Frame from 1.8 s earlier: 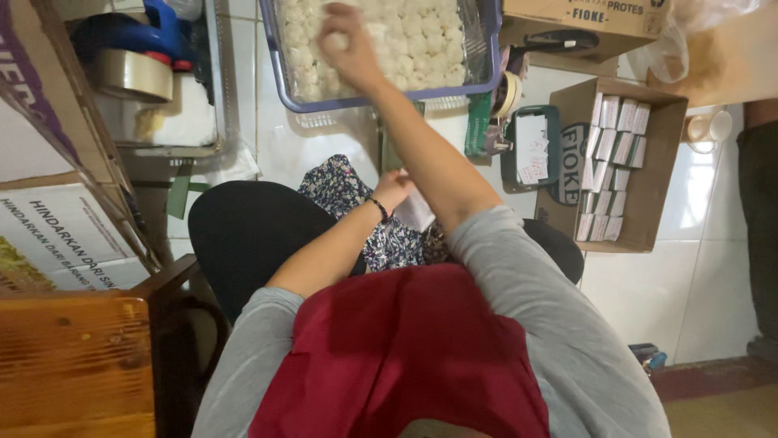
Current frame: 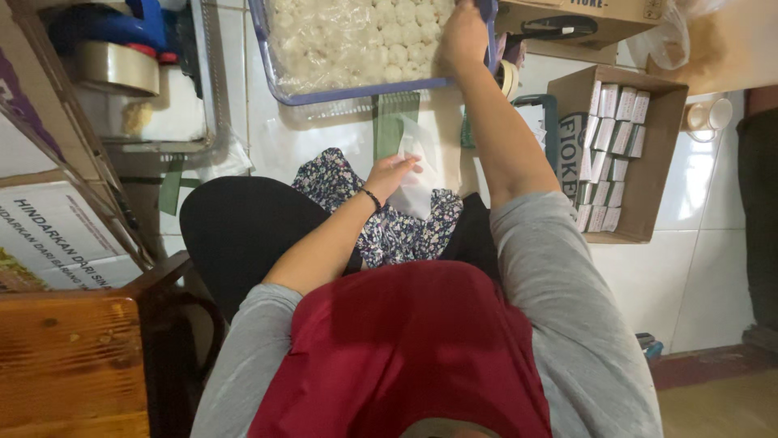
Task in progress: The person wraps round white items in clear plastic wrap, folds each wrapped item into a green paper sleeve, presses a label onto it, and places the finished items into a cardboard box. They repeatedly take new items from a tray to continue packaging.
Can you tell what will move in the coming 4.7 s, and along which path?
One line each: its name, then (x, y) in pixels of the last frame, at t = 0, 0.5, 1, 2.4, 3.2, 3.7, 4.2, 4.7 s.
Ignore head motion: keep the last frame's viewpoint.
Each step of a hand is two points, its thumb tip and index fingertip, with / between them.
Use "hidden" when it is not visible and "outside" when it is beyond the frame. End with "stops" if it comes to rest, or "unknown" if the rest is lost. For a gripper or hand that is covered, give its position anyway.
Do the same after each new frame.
translucent plastic wrap sheet: (416, 173) (415, 173) (414, 171) (441, 29) (411, 45) (415, 44) (414, 56) (408, 114)
round white item: hidden hidden hidden hidden (421, 18) (428, 16) (403, 38) (393, 110)
left hand: (418, 156)/(426, 155) (417, 156)/(425, 154) (416, 156)/(425, 154) (439, 38)/(442, 7) (420, 24)/(412, 20) (429, 28)/(426, 28) (404, 19)/(413, 16) (359, 68)/(413, 81)
right hand: outside (459, 16)/(470, 8) unknown

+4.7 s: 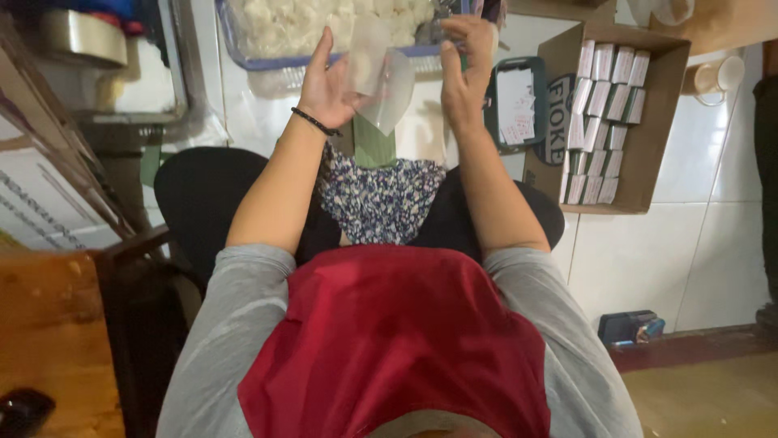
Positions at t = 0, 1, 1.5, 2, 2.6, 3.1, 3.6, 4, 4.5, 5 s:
translucent plastic wrap sheet: (378, 77) (380, 146) (380, 172) (391, 167) (390, 168) (390, 177) (420, 143) (418, 143) (412, 141) (423, 141)
round white item: (362, 73) (382, 158) (388, 173) (397, 173) (391, 169) (398, 184) (420, 141) (418, 141) (412, 140) (423, 137)
green paper sleeve: (373, 139) (373, 139) (373, 139) (373, 139) (373, 139) (373, 139) (373, 139) (378, 122) (384, 134) (416, 132)
left hand: (323, 28)/(382, 42) (356, 122)/(382, 122) (388, 157)/(403, 148) (387, 159)/(394, 156) (388, 187)/(404, 162) (389, 177)/(393, 166) (385, 103)/(353, 85) (367, 94)/(353, 101) (390, 114)/(385, 110) (385, 103)/(356, 90)
right hand: (434, 52)/(434, 30) (381, 189)/(376, 147) (403, 177)/(402, 168) (399, 171)/(409, 153) (396, 177)/(412, 148) (394, 190)/(395, 170) (424, 149)/(422, 135) (421, 148)/(419, 135) (416, 148)/(418, 133) (428, 146)/(428, 132)

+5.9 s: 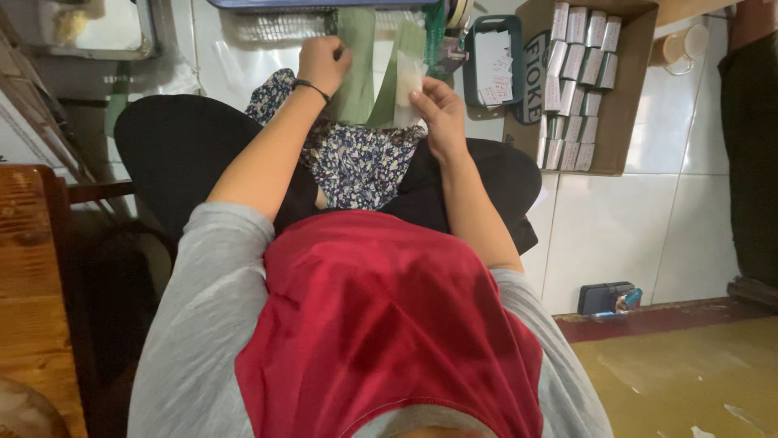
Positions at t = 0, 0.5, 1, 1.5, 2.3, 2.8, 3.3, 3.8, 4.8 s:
translucent plastic wrap sheet: (408, 88) (387, 91) (388, 89) (384, 84) (361, 91) hidden hidden hidden hidden
round white item: (408, 84) (387, 87) (388, 85) (384, 80) (362, 87) hidden hidden hidden hidden
green paper sleeve: (399, 73) (378, 69) (379, 76) (382, 85) (361, 102) (376, 92) (376, 88) (372, 93) (374, 84)
left hand: (354, 45)/(347, 48) (364, 72)/(377, 49) (368, 92)/(379, 59) (371, 96)/(375, 59) (362, 81)/(370, 79) (366, 81)/(375, 84) (360, 85)/(371, 82) (353, 79)/(363, 79) (355, 80)/(365, 78)
right hand: (413, 93)/(413, 79) (395, 94)/(396, 78) (396, 92)/(396, 78) (391, 93)/(395, 78) (380, 128)/(364, 108) (378, 108)/(386, 115) (380, 100)/(382, 109) (374, 110)/(407, 79) (385, 100)/(391, 98)

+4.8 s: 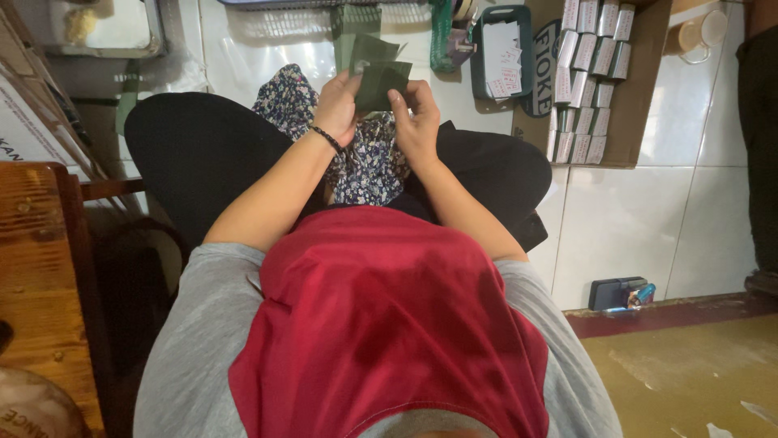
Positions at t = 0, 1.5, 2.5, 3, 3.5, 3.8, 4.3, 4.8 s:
clear outer plastic wrapper: hidden hidden hidden hidden (253, 63) (253, 63) (282, 54) (342, 66)
left hand: (361, 74)/(371, 71) (358, 80)/(370, 76) (356, 83)/(360, 87) (368, 81)/(374, 76) (383, 90)/(376, 73) (352, 37)/(345, 36) (310, 25)/(304, 24) (350, 63)/(352, 56)
right hand: (391, 93)/(398, 92) (390, 88)/(394, 82) (358, 121)/(364, 95) (377, 93)/(382, 80) (384, 94)/(388, 78) (404, 81)/(402, 73) (402, 79)/(400, 72) (389, 68)/(390, 58)

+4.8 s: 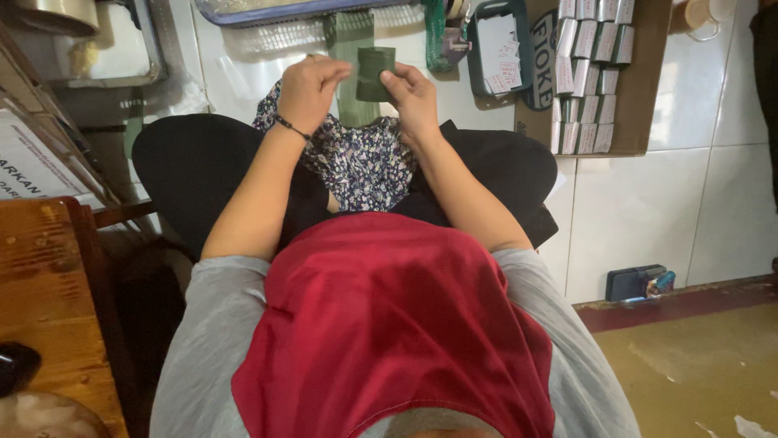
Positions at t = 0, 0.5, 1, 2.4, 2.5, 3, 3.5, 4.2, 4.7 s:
green paper sleeve: (374, 74) (365, 75) (362, 77) (334, 89) (334, 93) (337, 96) (342, 94) (342, 93) (332, 67)
clear outer plastic wrapper: (338, 77) (360, 78) (359, 80) (358, 89) (355, 92) (354, 96) (357, 96) (356, 95) (345, 69)
white label with red print: hidden hidden (503, 80) hidden hidden hidden hidden (498, 50) (474, 23)
left hand: (346, 72)/(348, 65) (360, 83)/(348, 53) (358, 84)/(346, 48) (336, 86)/(324, 59) (337, 89)/(326, 63) (342, 89)/(336, 66) (343, 88)/(337, 65) (343, 86)/(336, 64) (334, 68)/(312, 37)
right hand: (386, 73)/(386, 63) (379, 80)/(378, 68) (375, 82)/(375, 70) (486, 40)/(486, 29) (487, 51)/(489, 42) (484, 60)/(492, 47) (488, 63)/(492, 51) (487, 57)/(497, 51) (475, 24)/(478, 20)

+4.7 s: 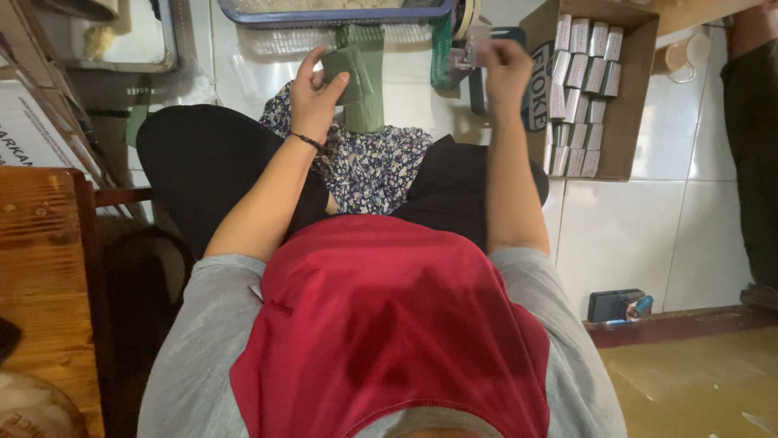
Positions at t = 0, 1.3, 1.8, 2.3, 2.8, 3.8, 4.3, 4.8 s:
green paper sleeve: (343, 74) (360, 84) (362, 91) (374, 78) (379, 79) (380, 103) (378, 105) (371, 105)
clear outer plastic wrapper: (357, 75) (371, 84) (369, 91) (376, 78) (379, 79) (380, 103) (378, 105) (371, 105)
white label with red print: (483, 44) (365, 86) (369, 88) hidden hidden hidden hidden hidden
left hand: (345, 75)/(326, 44) (365, 89)/(351, 54) (361, 94)/(371, 70) (367, 91)/(367, 66) (372, 92)/(369, 62) (386, 101)/(373, 89) (381, 102)/(369, 92) (374, 102)/(363, 92)
right hand: (481, 48)/(483, 44) (377, 97)/(382, 87) (367, 114)/(376, 92) (387, 99)/(392, 73) (391, 92)/(398, 64) (411, 77)/(402, 59) (470, 37)/(466, 42) (461, 64)/(459, 68)

